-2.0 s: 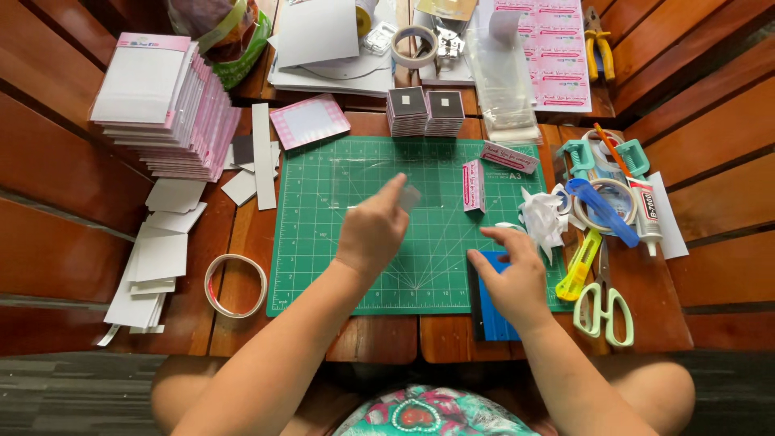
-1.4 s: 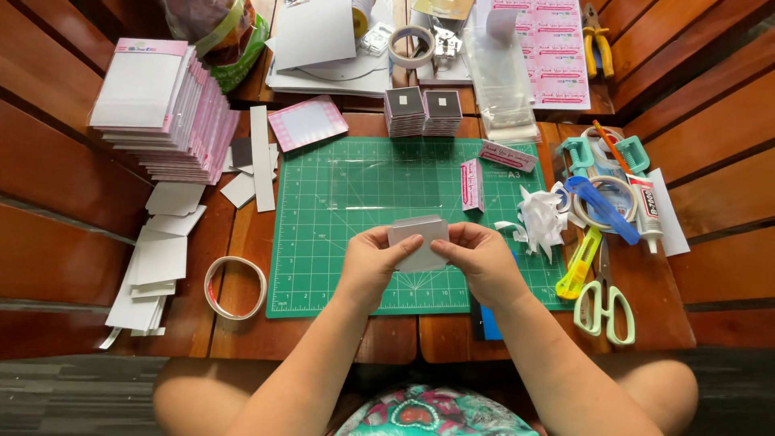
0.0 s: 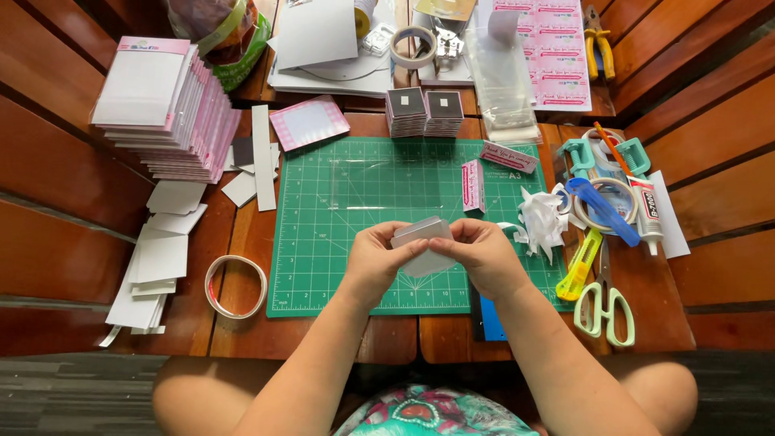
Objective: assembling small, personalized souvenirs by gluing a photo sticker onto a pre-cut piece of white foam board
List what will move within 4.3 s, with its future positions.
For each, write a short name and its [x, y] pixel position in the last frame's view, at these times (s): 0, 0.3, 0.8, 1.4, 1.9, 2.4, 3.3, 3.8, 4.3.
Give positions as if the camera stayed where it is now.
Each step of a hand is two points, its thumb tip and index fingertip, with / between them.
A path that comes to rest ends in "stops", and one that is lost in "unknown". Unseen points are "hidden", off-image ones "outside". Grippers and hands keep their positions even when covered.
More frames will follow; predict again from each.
left hand: [432, 243]/[423, 234] [420, 233]/[411, 233] [423, 236]/[414, 248] [428, 246]/[415, 239] [416, 226]/[408, 229] [431, 253]/[421, 246] [427, 242]/[409, 251] [426, 242]/[411, 240] [415, 246]/[402, 216]

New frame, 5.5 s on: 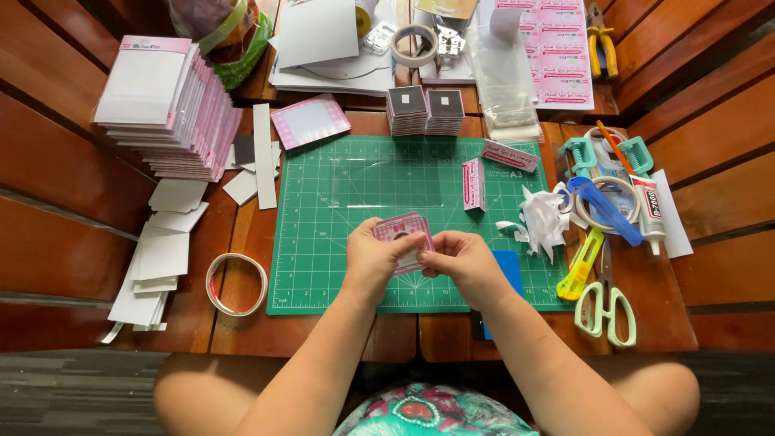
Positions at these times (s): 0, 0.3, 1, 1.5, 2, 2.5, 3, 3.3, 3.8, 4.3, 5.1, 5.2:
square white-backed card with pink photo sticker: [403, 243] [409, 243] [405, 243] [420, 236] [409, 244] [419, 225] [410, 236] [419, 243] [421, 244] [416, 252] [424, 257] [424, 257]
left hand: [422, 234]/[399, 233] [410, 220]/[402, 233] [406, 213]/[396, 234] [410, 246]/[398, 208] [421, 237]/[397, 237] [367, 196]/[394, 216] [406, 232]/[395, 233] [422, 243]/[415, 232] [419, 246]/[405, 252] [417, 243]/[412, 237] [432, 250]/[425, 240] [432, 250]/[425, 242]
right hand: [415, 256]/[420, 252] [423, 253]/[426, 250] [418, 250]/[420, 246] [437, 239]/[438, 235] [421, 250]/[424, 244] [438, 234]/[437, 226] [437, 238]/[432, 238] [426, 248]/[433, 248] [427, 244]/[435, 247] [422, 255]/[431, 255] stops

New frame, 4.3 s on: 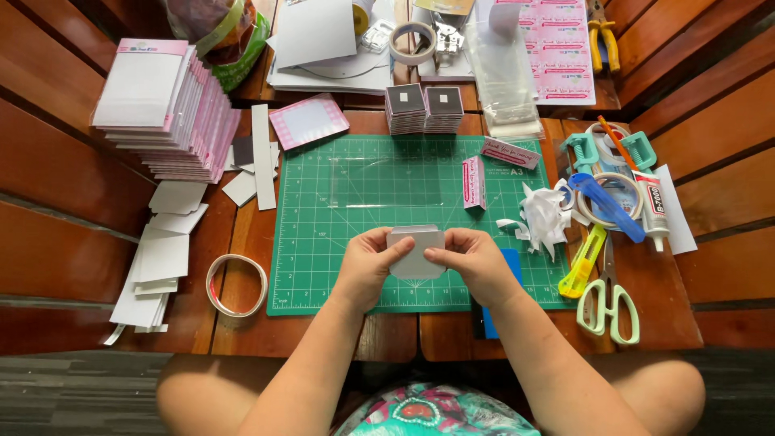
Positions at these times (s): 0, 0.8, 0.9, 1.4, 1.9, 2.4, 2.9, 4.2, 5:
square white-backed card with pink photo sticker: [417, 252] [424, 257] [425, 257] [426, 248] [417, 249] [378, 234] [385, 238] [387, 239] [402, 242]
blue squeegee with black felt edge: [498, 294] [498, 294] [498, 294] [498, 294] [498, 294] [497, 293] [506, 293] [658, 299] [658, 299]
B-7000 glue tube: [651, 206] [651, 206] [651, 206] [651, 206] [651, 206] [651, 206] [651, 206] [655, 204] [670, 202]
left hand: [417, 242]/[412, 236] [432, 249]/[425, 240] [432, 249]/[425, 241] [439, 252]/[429, 250] [428, 250]/[416, 242] [379, 228]/[366, 226] [386, 235]/[374, 228] [396, 247]/[384, 225] [408, 256]/[403, 243]
right hand: [422, 254]/[431, 254] [425, 256]/[438, 254] [425, 256]/[437, 254] [430, 243]/[442, 243] [426, 257]/[432, 248] [483, 296]/[511, 256] [495, 294]/[520, 234] [646, 208]/[662, 187] [669, 210]/[687, 184]

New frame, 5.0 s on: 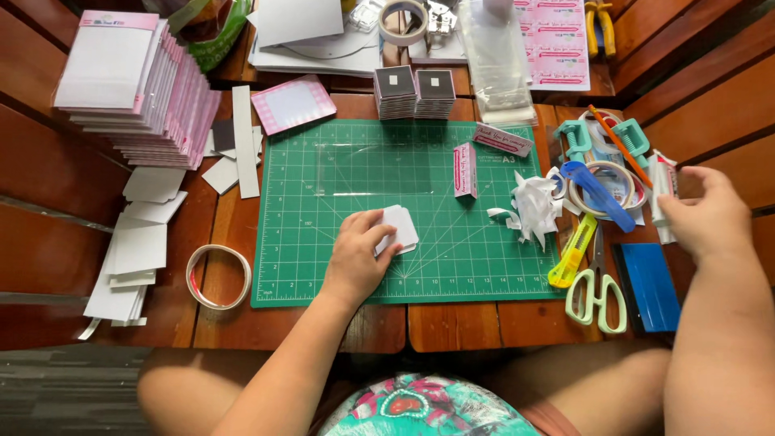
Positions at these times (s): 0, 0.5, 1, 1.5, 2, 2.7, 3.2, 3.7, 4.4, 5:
B-7000 glue tube: [664, 191] [602, 178] [529, 207] [487, 212] [472, 226] [471, 226] [488, 221] [466, 203] [455, 195] [447, 195]
small white glue cap: [665, 235] [582, 237] [486, 240] [433, 220] [419, 236] [417, 236] [315, 220] [301, 218] stops
left hand: [399, 246]/[393, 232] [403, 241]/[401, 235] [403, 241]/[404, 229] [437, 224]/[431, 216] [418, 220]/[407, 259] [423, 239]/[422, 229] [318, 219]/[316, 219] [378, 237]/[370, 214] [406, 241]/[396, 223] [406, 240]/[396, 222]
right hand: [662, 199]/[681, 173] [616, 198]/[592, 161] [537, 219]/[519, 196] [482, 200]/[474, 202] [461, 218]/[454, 213] [463, 215]/[456, 211] [477, 208]/[475, 205] [443, 192]/[453, 188] [426, 190]/[437, 184] [420, 192]/[430, 187]

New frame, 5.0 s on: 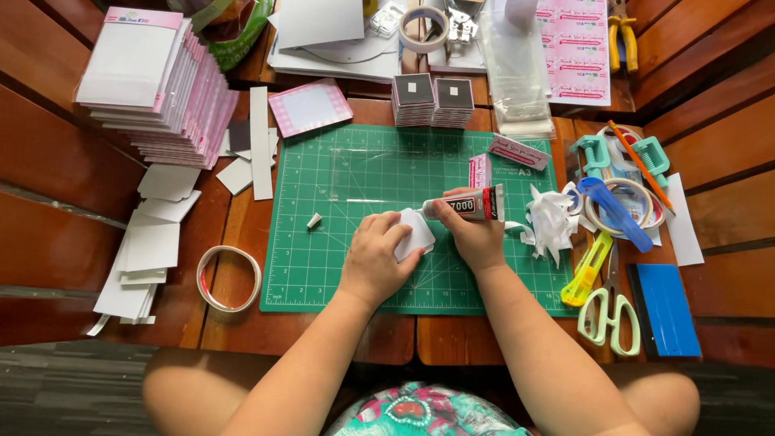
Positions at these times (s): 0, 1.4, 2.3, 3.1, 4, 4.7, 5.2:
B-7000 glue tube: [464, 206] [468, 209] [478, 223] [487, 233] [477, 223] [466, 207] [465, 206]
right hand: [435, 201]/[446, 196] [440, 202]/[449, 198] [449, 217]/[459, 213] [456, 229]/[466, 224] [449, 220]/[459, 216] [438, 203]/[447, 198] [436, 201]/[446, 196]

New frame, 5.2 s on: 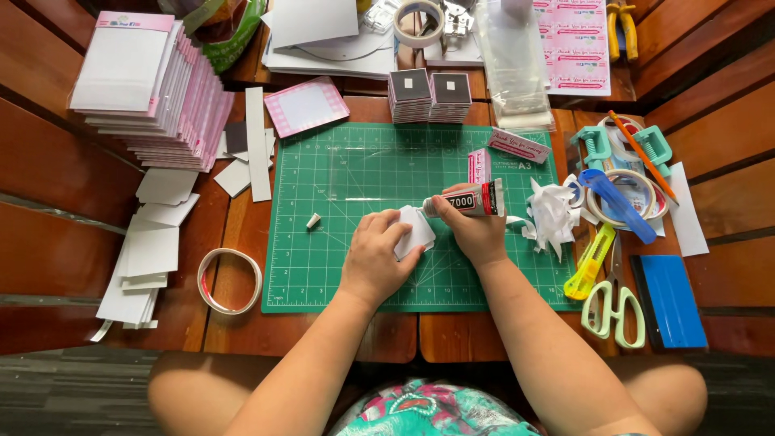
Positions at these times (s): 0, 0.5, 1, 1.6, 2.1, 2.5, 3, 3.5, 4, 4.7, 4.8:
square white-backed card with pink photo sticker: [408, 231] [408, 232] [407, 233] [402, 246] [401, 231] stops
B-7000 glue tube: [464, 202] [472, 216] [484, 226] [507, 222] [502, 223] [477, 205] [462, 202] [462, 201] [464, 202] [470, 213] [471, 215]
left hand: [419, 247]/[408, 229] [419, 247]/[408, 228] [419, 246]/[409, 228] [409, 261]/[389, 244] [408, 246]/[389, 256] [407, 245]/[407, 241] stops
right hand: [434, 198]/[445, 192] [445, 213]/[454, 207] [451, 221]/[461, 216] [488, 210]/[491, 205] [480, 211]/[484, 205] [445, 201]/[455, 195] [431, 198]/[443, 191] [431, 197]/[441, 191] [433, 198]/[443, 193] [439, 210]/[447, 204] [440, 212]/[449, 206]

